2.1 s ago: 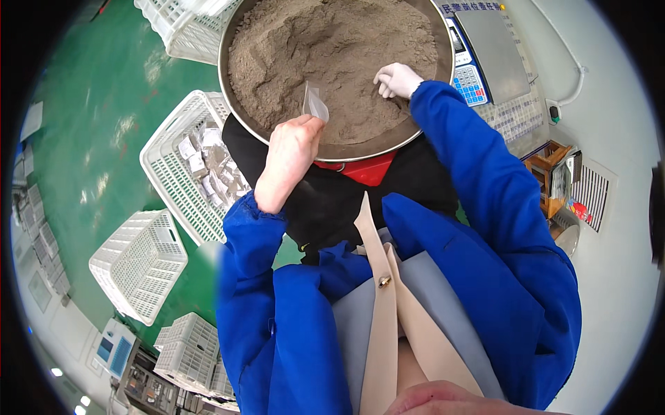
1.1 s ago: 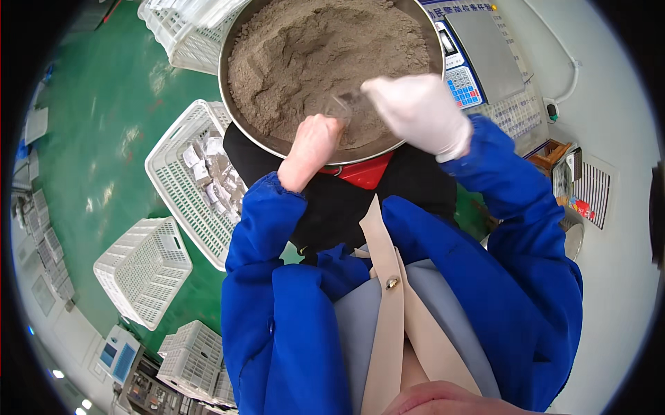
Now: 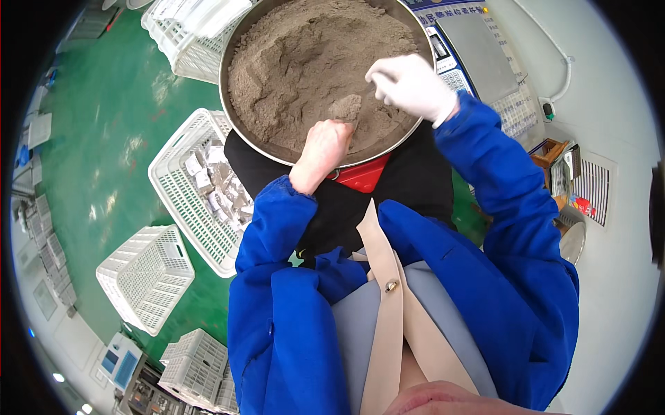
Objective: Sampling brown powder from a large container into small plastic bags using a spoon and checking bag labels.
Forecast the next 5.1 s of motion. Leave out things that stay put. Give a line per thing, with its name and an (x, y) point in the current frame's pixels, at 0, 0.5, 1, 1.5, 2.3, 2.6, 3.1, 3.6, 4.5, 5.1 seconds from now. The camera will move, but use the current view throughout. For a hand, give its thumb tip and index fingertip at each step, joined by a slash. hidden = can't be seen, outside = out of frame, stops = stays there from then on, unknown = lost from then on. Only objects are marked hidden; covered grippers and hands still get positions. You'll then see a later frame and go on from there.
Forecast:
metal spoon: (355, 102) (395, 86) hidden hidden hidden hidden hidden hidden hidden hidden
small clear plastic bag: (348, 114) (330, 104) (348, 116) (366, 120) (481, 76) (478, 78) (478, 78) (496, 88) (470, 172) (466, 170)
left hand: (348, 136)/(344, 135) (336, 127)/(334, 127) (336, 143)/(342, 136) (359, 147)/(366, 141) (327, 152)/(321, 135) (339, 155)/(336, 138) (340, 157)/(336, 142) (389, 136)/(392, 118) (455, 178)/(459, 175) (445, 178)/(450, 177)
right hand: (374, 76)/(368, 77) (402, 74)/(398, 79) (368, 83)/(364, 81) (398, 116)/(386, 113) (497, 89)/(493, 86) (501, 104)/(499, 102) (499, 93)/(499, 94) (513, 99)/(514, 95) (489, 183)/(492, 178) (503, 143)/(504, 137)

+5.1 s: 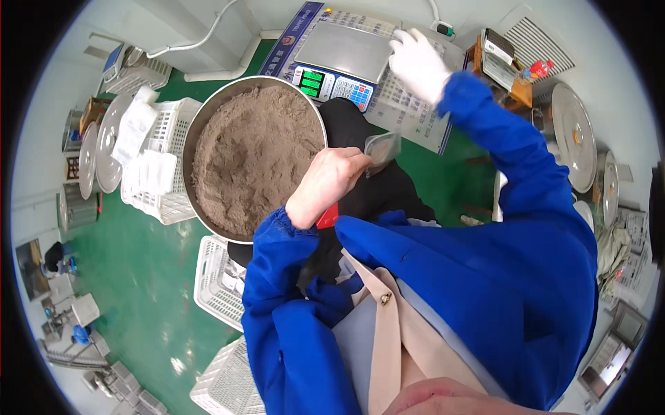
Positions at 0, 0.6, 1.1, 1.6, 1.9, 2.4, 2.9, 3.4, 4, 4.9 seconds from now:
small clear plastic bag: (381, 150) (380, 165) (388, 160) (386, 153) (383, 158) (380, 162) (353, 159) (263, 208) (269, 221) (266, 236)
left hand: (362, 172)/(365, 168) (359, 175)/(362, 170) (367, 172)/(368, 167) (363, 164)/(364, 160) (367, 163)/(369, 158) (372, 168)/(372, 165) (332, 174)/(333, 170) (249, 236)/(248, 230) (252, 257)/(251, 251) (253, 260)/(251, 257)
right hand: (390, 101)/(392, 96) (371, 157)/(367, 153) (384, 153)/(388, 152) (439, 91)/(436, 89) (395, 156)/(386, 145) (389, 166)/(392, 161) (388, 137)/(387, 129) (247, 173)/(221, 157) (256, 199)/(264, 189) (267, 220)/(267, 213)

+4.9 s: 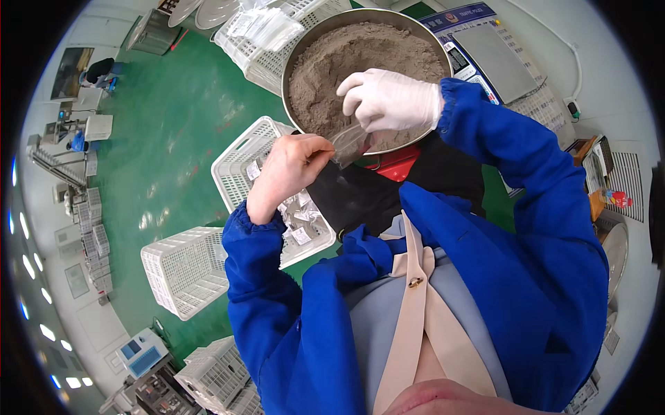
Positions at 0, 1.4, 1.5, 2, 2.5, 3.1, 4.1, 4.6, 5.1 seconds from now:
small clear plastic bag: (350, 144) (269, 206) hidden hidden hidden hidden hidden hidden hidden
small clear plastic bag with white label: hidden hidden hidden hidden hidden (265, 36) (388, 91) (390, 99) (403, 103)
left hand: (328, 154)/(329, 150) (258, 214)/(249, 199) (258, 166)/(245, 151) (270, 33)/(255, 34) (275, 38)/(264, 40) (271, 38)/(265, 43) (385, 112)/(383, 98) (308, 50)/(279, 24) (313, 40)/(294, 19)
right hand: (368, 129)/(372, 123) (408, 94)/(407, 87) (405, 116)/(395, 86) (403, 134)/(401, 119) (404, 134)/(401, 124) (404, 134)/(401, 126) (392, 101)/(385, 106) (422, 109)/(414, 117) (427, 112)/(419, 120)

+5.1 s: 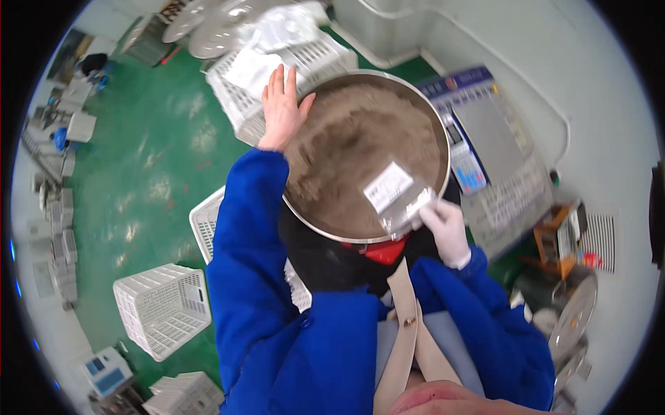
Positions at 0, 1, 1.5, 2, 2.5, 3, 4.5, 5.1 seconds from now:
small clear plastic bag with white label: (397, 196) (396, 230) (404, 206) (382, 202) (405, 190) (387, 196) (360, 211) (334, 191)
left hand: (310, 101)/(293, 74) (385, 240)/(387, 215) (395, 216)/(390, 219) (403, 220)/(399, 219) (408, 233)/(406, 229) (393, 237)/(397, 221) (352, 234)/(352, 231) (332, 213)/(335, 210)
right hand: (420, 209)/(411, 215) (389, 221)/(393, 233) (404, 211)/(414, 214) (407, 198)/(403, 169) (415, 184)/(406, 171) (406, 196)/(397, 186) (380, 219)/(373, 214) (403, 176)/(407, 178)

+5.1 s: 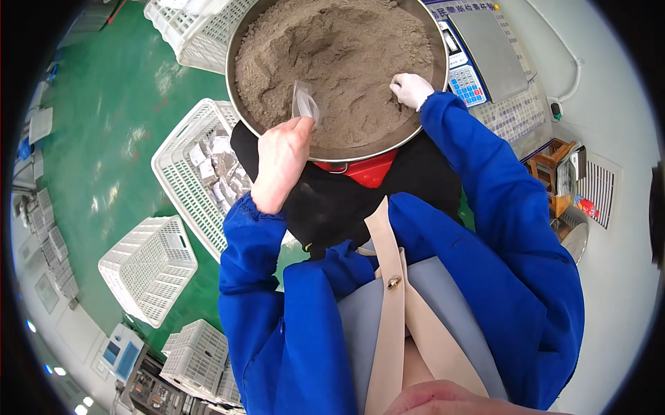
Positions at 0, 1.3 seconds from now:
metal spoon: (396, 101) (355, 93)
small clear plastic bag with white label: (304, 105) (342, 109)
left hand: (303, 132)/(308, 127) (342, 125)/(343, 124)
right hand: (388, 86)/(392, 88) (374, 84)/(368, 83)

